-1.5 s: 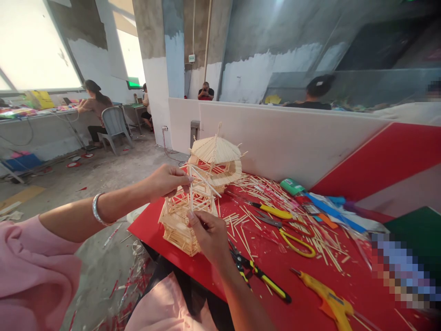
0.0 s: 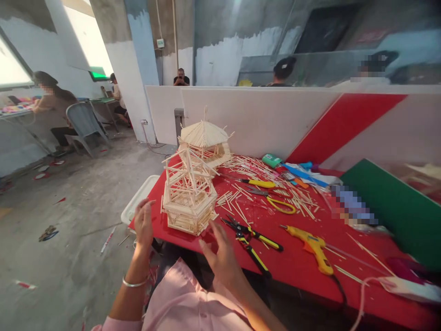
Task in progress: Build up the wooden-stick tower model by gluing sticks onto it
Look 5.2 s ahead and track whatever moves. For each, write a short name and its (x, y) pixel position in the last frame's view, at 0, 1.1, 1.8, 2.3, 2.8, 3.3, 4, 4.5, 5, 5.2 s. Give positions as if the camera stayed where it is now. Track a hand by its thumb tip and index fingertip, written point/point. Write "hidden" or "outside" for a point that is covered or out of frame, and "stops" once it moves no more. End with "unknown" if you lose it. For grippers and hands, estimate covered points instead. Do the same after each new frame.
open-frame wooden stick tower model: (189, 194) (196, 192) (195, 187) stops
thin wooden stick: hidden hidden hidden hidden hidden (254, 190) (201, 218) (194, 196) (195, 192) (194, 192)
right hand: (204, 240)/(208, 221) (217, 218)/(223, 202) (257, 238)/(250, 233) (256, 221)/(252, 222) (233, 214)/(237, 210) (251, 182)/(252, 184) (211, 222)/(208, 218) (194, 214)/(190, 221) (194, 211)/(190, 218) (194, 210)/(191, 217)

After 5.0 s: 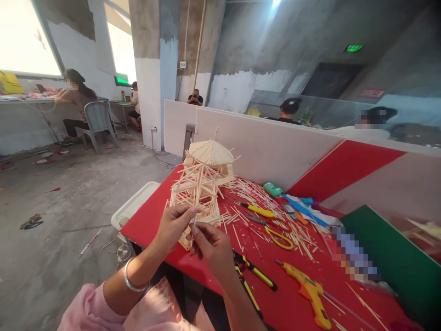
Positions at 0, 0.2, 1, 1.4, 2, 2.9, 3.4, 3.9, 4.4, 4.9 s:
thin wooden stick: (196, 207) (196, 207) (196, 205) (197, 203) (197, 203) (202, 217) (251, 251) (246, 240) (255, 237) (261, 243)
black and yellow cutting pliers: (244, 268) (244, 268) (244, 268) (244, 268) (244, 268) (244, 268) (244, 268) (276, 282) (263, 290) (261, 285)
left hand: (200, 207)/(201, 216) (200, 206)/(201, 214) (202, 204)/(199, 212) (200, 204)/(198, 211) (199, 206)/(197, 209) (203, 226)/(204, 228) (251, 262)/(244, 270) (245, 250)/(237, 260) (250, 247)/(244, 257) (245, 253)/(245, 266)
right hand: (193, 227)/(187, 233) (193, 226)/(188, 232) (193, 224)/(186, 231) (192, 224)/(186, 230) (192, 221)/(186, 230) (201, 245)/(195, 244) (242, 295)/(256, 267) (281, 310)/(262, 311) outside/(255, 279) (272, 324)/(255, 277)

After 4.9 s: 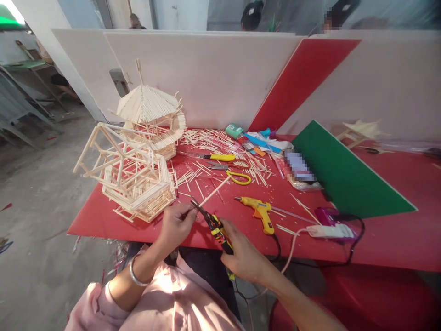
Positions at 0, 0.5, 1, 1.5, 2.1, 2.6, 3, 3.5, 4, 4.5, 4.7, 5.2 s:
thin wooden stick: (210, 195) (212, 196) (210, 197) (213, 198) (193, 208) (186, 217) (186, 224) (119, 223) (97, 172) (107, 161) (109, 159) (109, 164)
black and yellow cutting pliers: (216, 229) (219, 230) (225, 230) (228, 232) (222, 219) (210, 223) (199, 217) stops
left hand: (195, 210)/(197, 222) (201, 213)/(196, 227) (202, 211)/(198, 222) (202, 212)/(202, 219) (194, 197)/(201, 200) (191, 221)/(187, 216) (186, 226)/(181, 226) (97, 201)/(116, 198) (97, 163)/(95, 186) (107, 154)/(111, 171) stops
right hand: (227, 253)/(213, 222) (229, 254)/(215, 223) (234, 256)/(218, 227) (235, 255)/(224, 234) (234, 235)/(234, 215) (220, 237)/(221, 214) (189, 209)/(188, 212) (143, 239)/(114, 231) (108, 206)/(85, 195) (114, 191)/(97, 183) (114, 192)/(99, 182) (126, 195)/(112, 189)

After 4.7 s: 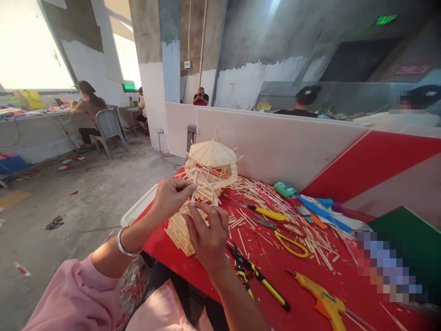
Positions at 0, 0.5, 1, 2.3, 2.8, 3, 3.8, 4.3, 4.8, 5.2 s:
thin wooden stick: (194, 189) (194, 193) (194, 193) (208, 247) (179, 221) (181, 227) (185, 239) (194, 193) (194, 189) (187, 195)
yellow hot glue gun: (325, 300) (325, 300) (325, 300) (341, 291) (266, 227) (266, 229) (318, 291) (257, 206) (239, 176) (231, 189)
left hand: (195, 186)/(191, 197) (195, 185)/(191, 196) (196, 184)/(191, 195) (211, 239)/(210, 249) (181, 215)/(181, 221) (180, 221)/(180, 229) (182, 228)/(183, 231) (189, 199)/(184, 209) (191, 189)/(182, 199) (191, 184)/(183, 196)
right hand: (189, 215)/(188, 205) (198, 222)/(195, 214) (200, 224)/(196, 216) (325, 300)/(332, 299) (246, 235)/(262, 244) (246, 234)/(262, 243) (311, 293)/(318, 305) (249, 217)/(261, 224) (230, 185)/(249, 182) (233, 199)/(241, 193)

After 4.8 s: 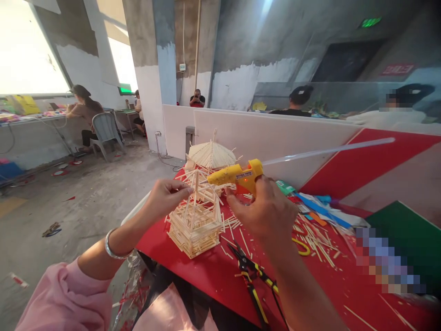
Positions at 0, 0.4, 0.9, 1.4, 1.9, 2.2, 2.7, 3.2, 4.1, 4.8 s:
thin wooden stick: (196, 191) (189, 198) (194, 195) (193, 194) (193, 193) (194, 193) (194, 193) stops
yellow hot glue gun: (240, 177) (232, 189) (237, 173) (230, 169) (228, 168) (228, 169) (237, 181) (230, 198) (231, 199) (264, 219)
left hand: (193, 191)/(184, 202) (193, 186)/(185, 198) (195, 191)/(190, 201) (196, 188)/(189, 199) (196, 187)/(189, 199) (195, 187)/(189, 200) (195, 186)/(189, 198) stops
right hand: (231, 186)/(250, 182) (235, 200)/(243, 194) (237, 183)/(246, 179) (237, 179)/(241, 171) (236, 180)/(239, 170) (237, 180)/(238, 172) (238, 189)/(246, 184) (235, 209)/(239, 202) (236, 210)/(240, 202) (247, 230)/(265, 234)

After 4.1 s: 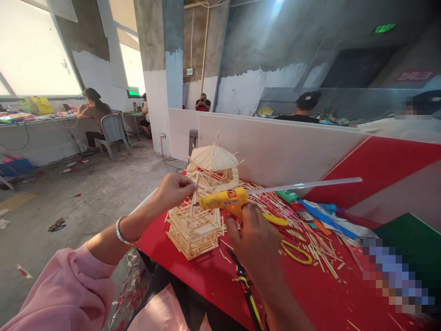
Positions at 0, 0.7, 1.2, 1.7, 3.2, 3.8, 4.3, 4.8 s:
yellow hot glue gun: (228, 200) (261, 223) (321, 292) (301, 287) stops
left hand: (196, 186)/(190, 197) (196, 186)/(191, 198) (196, 187)/(190, 199) (196, 187)/(190, 199) (190, 190)/(187, 204) (180, 211)/(191, 190) stops
right hand: (234, 212)/(238, 205) (244, 233)/(263, 238) (316, 299)/(322, 316) (300, 284)/(296, 284) (195, 219)/(191, 214) stops

